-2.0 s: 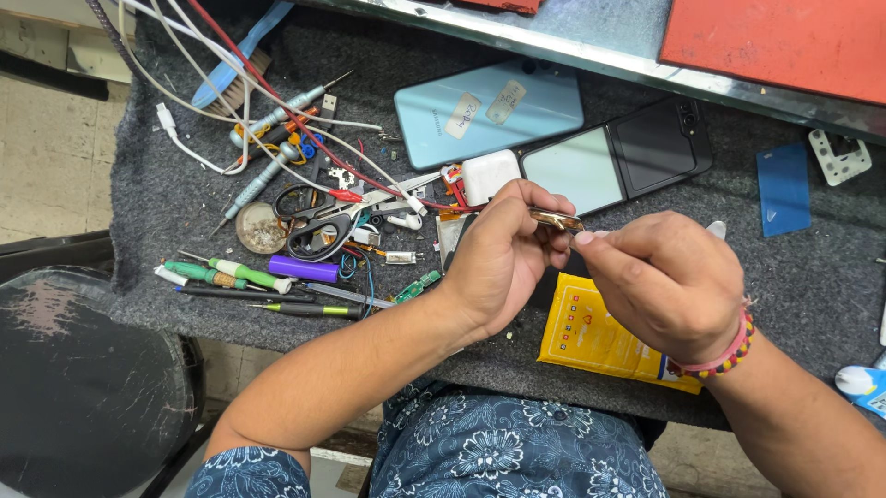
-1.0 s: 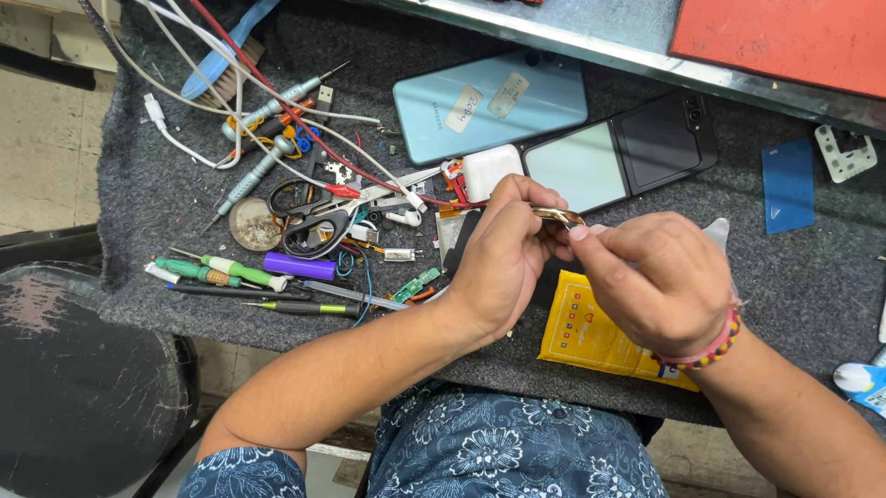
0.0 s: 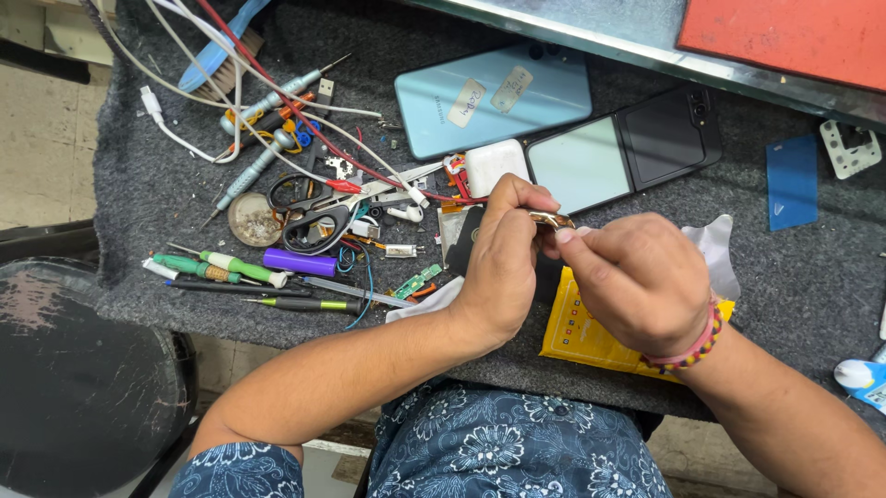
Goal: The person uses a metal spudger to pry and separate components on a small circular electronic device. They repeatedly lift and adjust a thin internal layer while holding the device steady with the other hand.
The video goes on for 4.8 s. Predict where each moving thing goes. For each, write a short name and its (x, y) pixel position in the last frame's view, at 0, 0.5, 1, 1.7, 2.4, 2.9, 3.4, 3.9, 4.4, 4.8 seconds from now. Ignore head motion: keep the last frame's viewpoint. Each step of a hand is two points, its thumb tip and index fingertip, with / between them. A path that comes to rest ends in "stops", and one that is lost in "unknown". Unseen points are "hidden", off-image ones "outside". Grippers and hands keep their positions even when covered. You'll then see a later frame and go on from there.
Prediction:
small round gold-rimmed smartwatch body: (551, 220) (550, 222) (552, 223) (561, 222) (644, 236) (646, 244) (647, 245) (647, 248) (636, 274) (632, 267)
small steel scalpel blade: hidden hidden hidden hidden (688, 234) (678, 243) (672, 248) (665, 248) (662, 276) hidden
left hand: (531, 219)/(551, 218) (531, 216)/(551, 213) (536, 219)/(553, 214) (551, 217)/(561, 209) (639, 255)/(665, 214) (658, 258)/(682, 221) (662, 258)/(681, 225) (661, 260)/(675, 230) (649, 290)/(655, 270) (648, 286)/(655, 267)
right hand: (578, 249)/(563, 237) (590, 250)/(571, 234) (595, 250)/(574, 237) (598, 258)/(597, 247) (697, 248)/(712, 239) (690, 255)/(700, 243) (692, 258)/(695, 249) (687, 263)/(684, 248) (683, 282)/(678, 267) (670, 284)/(674, 271)

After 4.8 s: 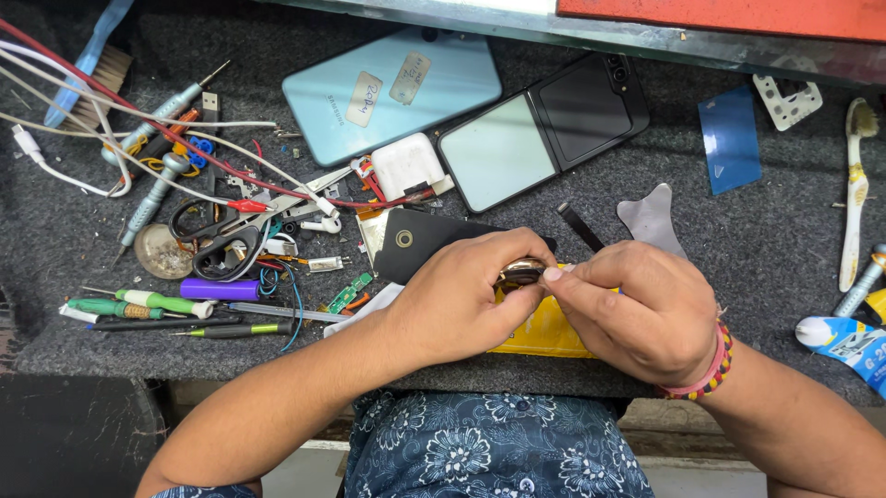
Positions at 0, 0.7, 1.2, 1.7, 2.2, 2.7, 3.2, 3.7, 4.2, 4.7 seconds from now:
small round gold-rimmed smartwatch body: (522, 271) (520, 278) (515, 292) (516, 295) (532, 275) (530, 249) (526, 253) (509, 248) stops
left hand: (538, 291)/(546, 268) (532, 296)/(542, 272) (529, 309)/(538, 284) (524, 318)/(533, 288) (515, 288)/(523, 252) (529, 260)/(538, 236) (524, 264)/(534, 236) (505, 260)/(527, 236) (500, 253)/(535, 231) (502, 260)/(538, 223)
right hand: (561, 286)/(552, 277) (560, 293)/(555, 280) (559, 311)/(550, 299) (562, 310)/(551, 299) (572, 290)/(567, 277) (567, 271)/(564, 255) (564, 276)/(555, 261) (544, 281)/(538, 264) stops

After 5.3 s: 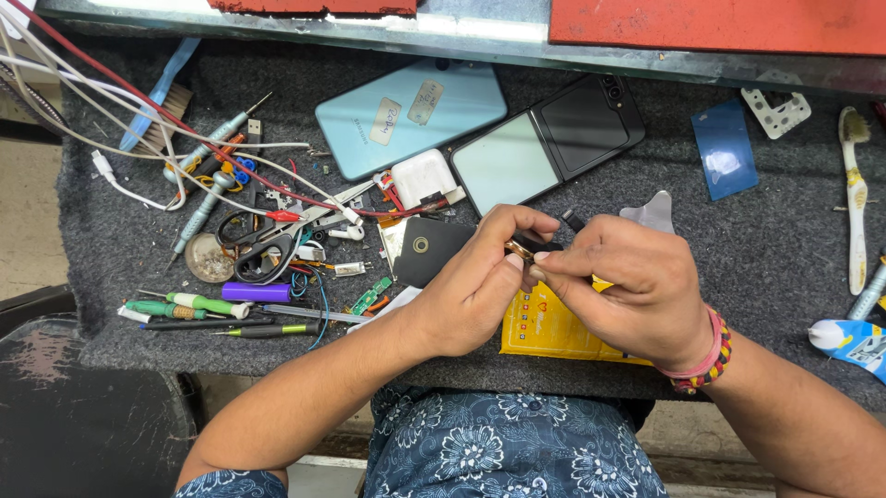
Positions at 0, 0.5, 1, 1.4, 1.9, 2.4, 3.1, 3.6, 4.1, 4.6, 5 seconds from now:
small round gold-rimmed smartwatch body: (521, 250) (525, 241) (532, 237) (527, 247) (523, 253) (513, 250) (477, 210) (473, 212) (453, 201) (383, 169) (229, 258)
left hand: (512, 261)/(546, 223) (517, 252)/(545, 212) (525, 252)/(537, 207) (526, 257)/(544, 217) (520, 265)/(540, 229) (515, 263)/(530, 233) (452, 200)/(478, 190) (443, 207)/(474, 187) (419, 187)/(458, 165) (347, 169)/(376, 148) (188, 275)/(212, 260)
right hand: (554, 279)/(546, 262) (553, 263)/(550, 258) (557, 259)/(555, 247) (559, 272)/(551, 257) (558, 283)/(546, 268) (544, 279)/(535, 266) (612, 214)/(620, 206) (668, 4)/outside (710, 150)/(732, 121) (700, 358)/(711, 329) (648, 397)/(676, 372)

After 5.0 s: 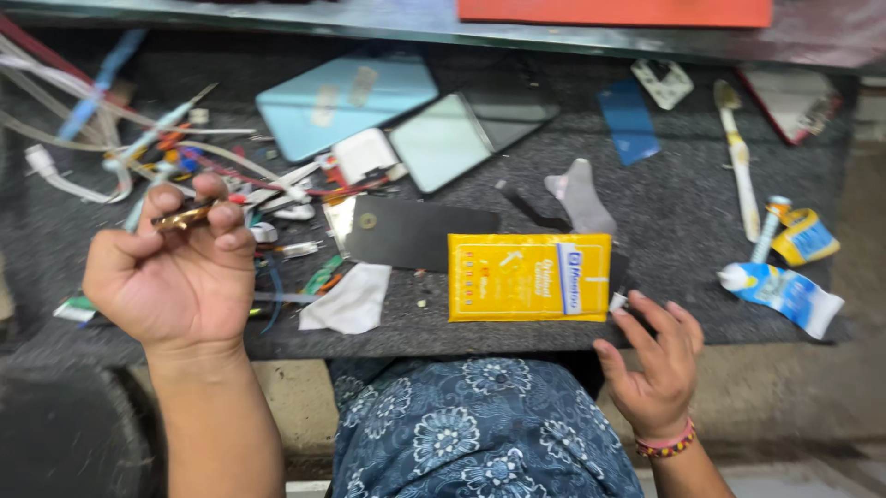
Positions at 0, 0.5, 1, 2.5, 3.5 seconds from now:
small round gold-rimmed smartwatch body: (184, 217) (68, 303) (56, 295) (39, 285) (45, 281)
left hand: (140, 235)/(166, 217) (31, 329)/(43, 301) (21, 316)/(32, 292) (11, 305)/(21, 283) (16, 305)/(28, 284)
right hand: (598, 339)/(620, 313) (598, 332)/(617, 310) (622, 349)/(631, 326) outside outside

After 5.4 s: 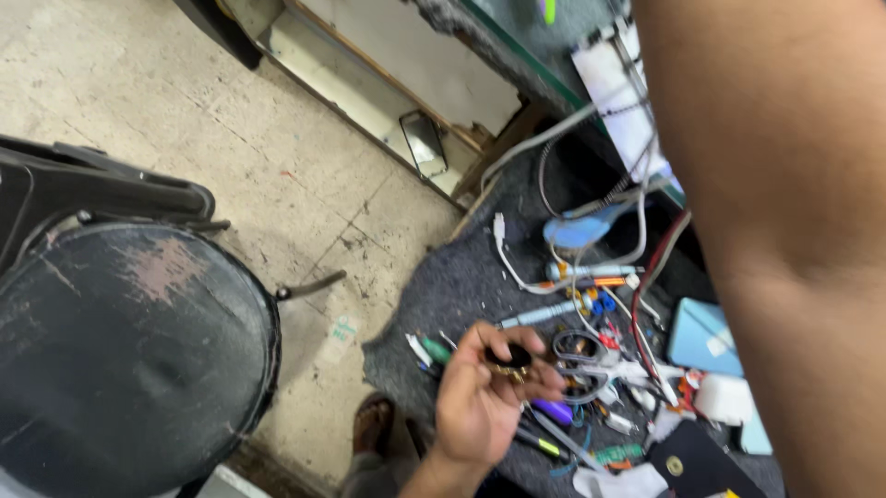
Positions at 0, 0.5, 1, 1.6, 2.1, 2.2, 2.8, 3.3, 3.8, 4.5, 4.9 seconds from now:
small round gold-rimmed smartwatch body: (509, 361) (575, 414) outside outside outside outside outside outside outside outside outside
long metal tweezers: hidden (829, 427) outside outside outside outside outside outside outside outside outside
left hand: (487, 363)/(499, 351) (555, 405)/(573, 407) outside outside outside outside outside outside outside stops

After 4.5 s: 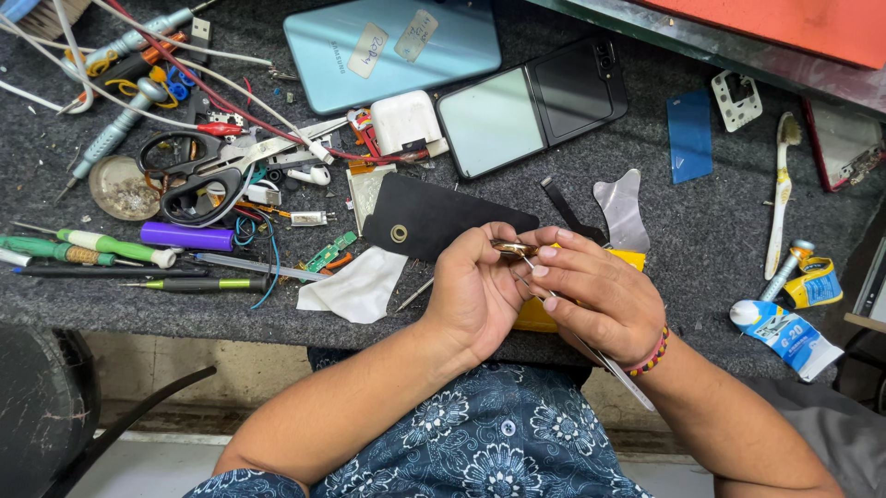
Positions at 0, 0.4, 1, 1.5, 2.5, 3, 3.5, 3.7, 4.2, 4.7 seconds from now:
long metal tweezers: (595, 349) (605, 332) (631, 263) (627, 231) (619, 333) (609, 342) (599, 345) (604, 342) (621, 318) (635, 265)
right hand: (542, 293)/(548, 296) (546, 288)/(552, 290) (562, 264)/(578, 265) (570, 252)/(580, 249) (548, 290)/(565, 294) (542, 290)/(554, 295) (543, 291)/(551, 296) (542, 290)/(552, 296) (549, 283)/(562, 287) (567, 267)/(583, 267)

